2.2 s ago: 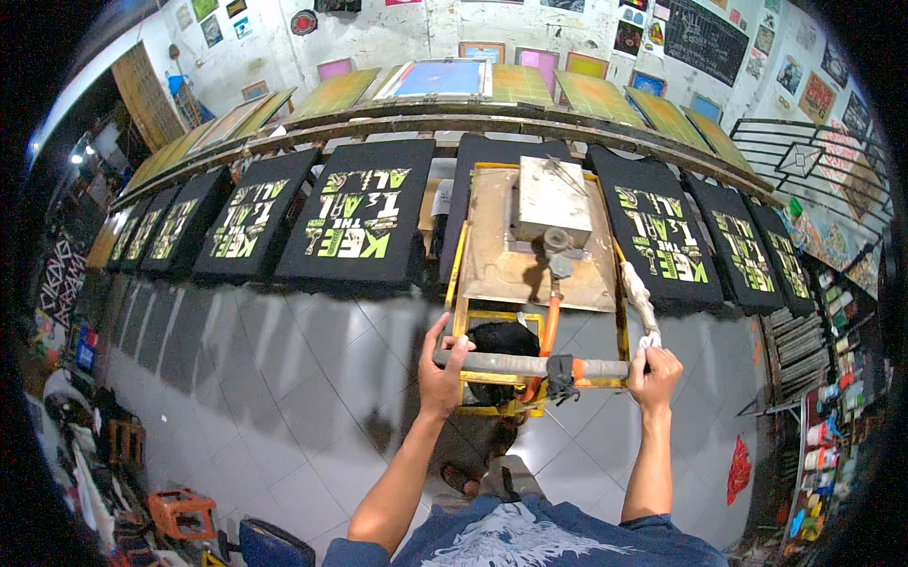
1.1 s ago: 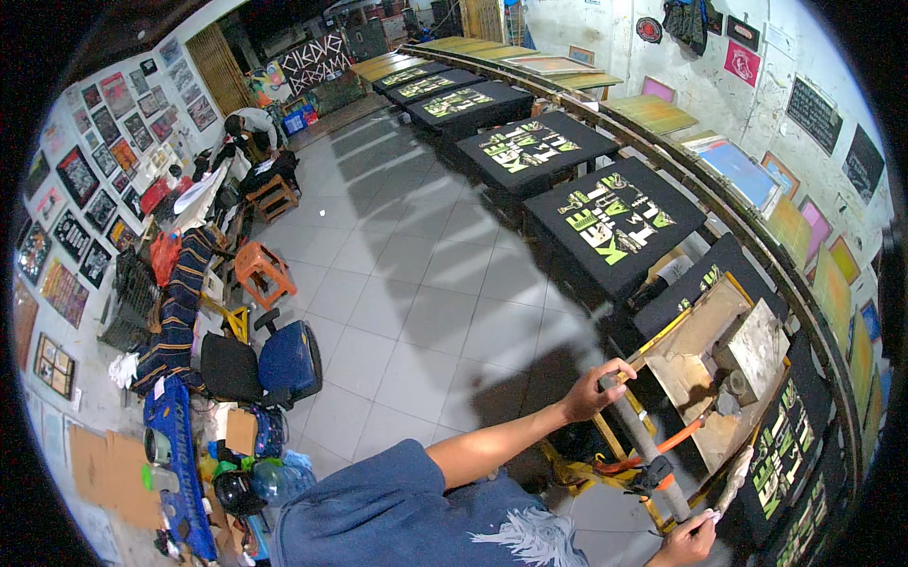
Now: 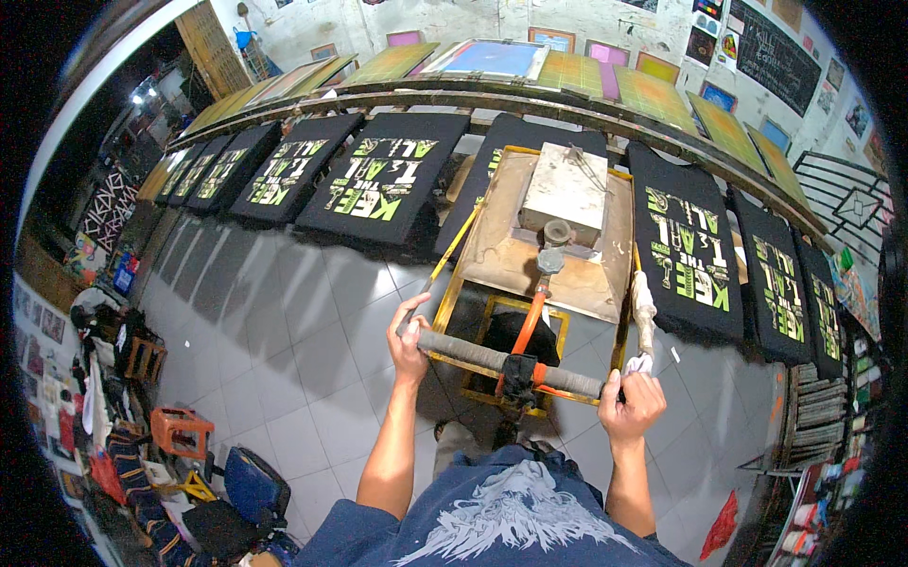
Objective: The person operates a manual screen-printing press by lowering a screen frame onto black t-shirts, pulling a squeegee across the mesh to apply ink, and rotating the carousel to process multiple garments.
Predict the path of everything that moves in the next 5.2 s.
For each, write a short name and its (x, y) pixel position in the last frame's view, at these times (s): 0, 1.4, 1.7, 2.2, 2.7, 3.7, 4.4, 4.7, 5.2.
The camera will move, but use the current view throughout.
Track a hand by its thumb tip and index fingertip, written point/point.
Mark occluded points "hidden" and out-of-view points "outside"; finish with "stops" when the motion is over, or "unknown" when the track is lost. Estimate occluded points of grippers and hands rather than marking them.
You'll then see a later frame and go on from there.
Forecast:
yellow-framed gas flash dryer with metal hood: (546, 269) (538, 256) (490, 251) (466, 262) (462, 248) (472, 246) (472, 252) (476, 256) (482, 292)
left hand: (415, 323)/(424, 295) (400, 308)/(413, 286) (350, 275)/(368, 255) (327, 348)/(340, 321) (302, 332)/(318, 305) (288, 333)/(305, 307) (299, 316)/(315, 292) (304, 314)/(321, 290) (330, 372)/(338, 343)
right hand: (615, 374)/(621, 395) (599, 375)/(605, 396) (515, 359)/(526, 378) (539, 363)/(548, 385) (507, 350)/(523, 370) (490, 359)/(504, 366) (492, 342)/(508, 353) (502, 336)/(515, 349) (547, 323)/(558, 320)

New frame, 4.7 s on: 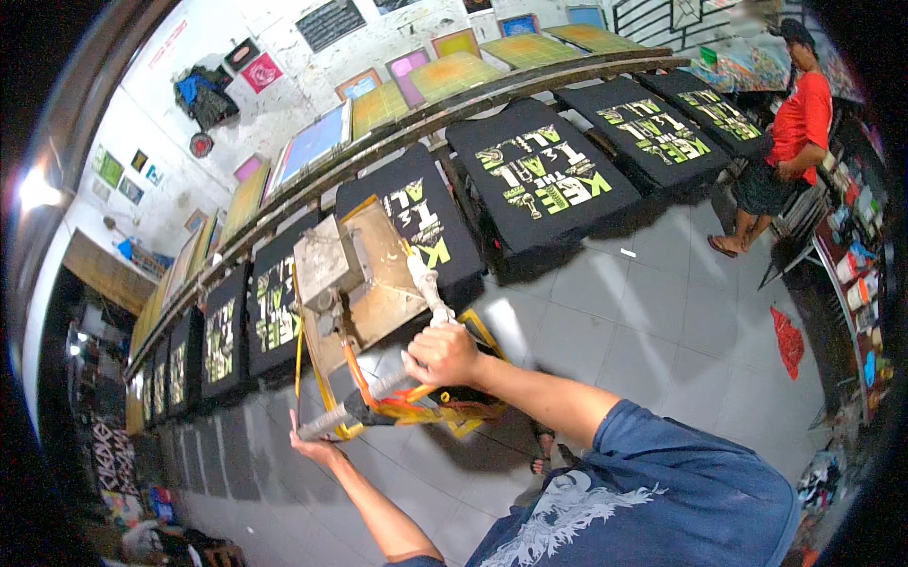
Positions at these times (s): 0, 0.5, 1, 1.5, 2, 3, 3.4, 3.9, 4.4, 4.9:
yellow-framed gas flash dryer with metal hood: (362, 315) (380, 336) (498, 359) (637, 329) (759, 257) (779, 141) (758, 112) (753, 107) (743, 103) (743, 102)
left hand: (287, 436)/(289, 412) (327, 464)/(322, 441) (508, 480)/(480, 479) (597, 475)/(573, 461) (678, 348)/(662, 317) (760, 167)/(744, 155) (747, 135)/(733, 124) (738, 127)/(723, 117) (706, 109)/(694, 102) (706, 106)/(693, 103)
right hand: (405, 357)/(422, 359) (432, 325)/(444, 316) (519, 273)/(520, 274) (700, 286)/(700, 288) (804, 317)/(807, 332) (811, 163)/(811, 167) (793, 133)/(794, 139) (787, 127)/(789, 134) (775, 124)/(779, 133) (774, 124)/(778, 132)

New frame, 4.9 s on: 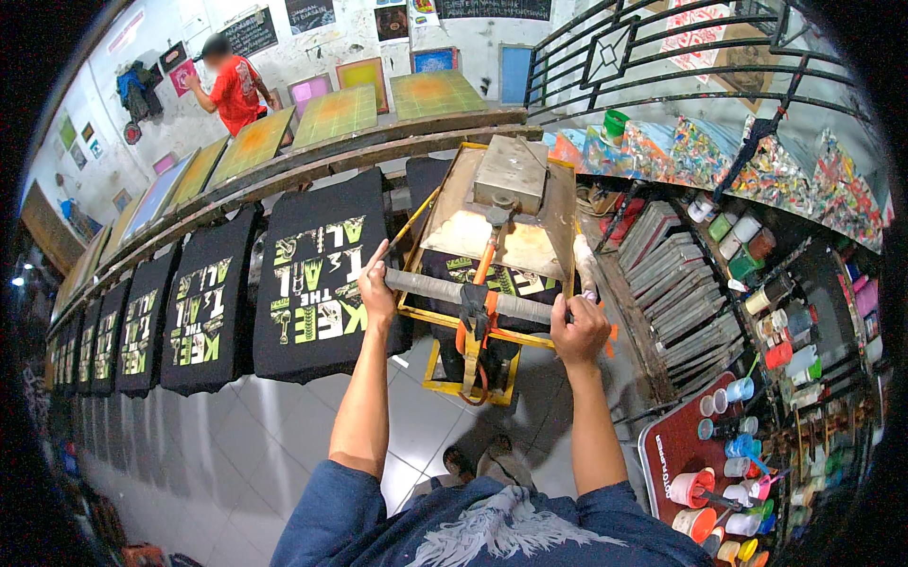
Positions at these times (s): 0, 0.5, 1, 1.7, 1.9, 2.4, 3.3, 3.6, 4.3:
yellow-framed gas flash dryer with metal hood: (494, 244) (492, 241) (473, 249) (472, 238) (472, 242) (475, 241) (481, 236) (484, 237) (466, 264)
left hand: (373, 261)/(383, 243) (374, 270)/(379, 249) (392, 269)/(394, 250) (415, 263)/(411, 244) (416, 268)/(412, 246) (401, 270)/(402, 245) (392, 269)/(397, 243) (385, 269)/(394, 246) (355, 337)/(352, 307)
right hand: (559, 297)/(567, 314) (558, 305)/(565, 319) (562, 302)/(567, 308) (570, 283)/(580, 283) (593, 293)/(601, 289) (582, 297)/(583, 307) (577, 298)/(578, 312) (567, 296)/(569, 310) (544, 312)/(556, 329)

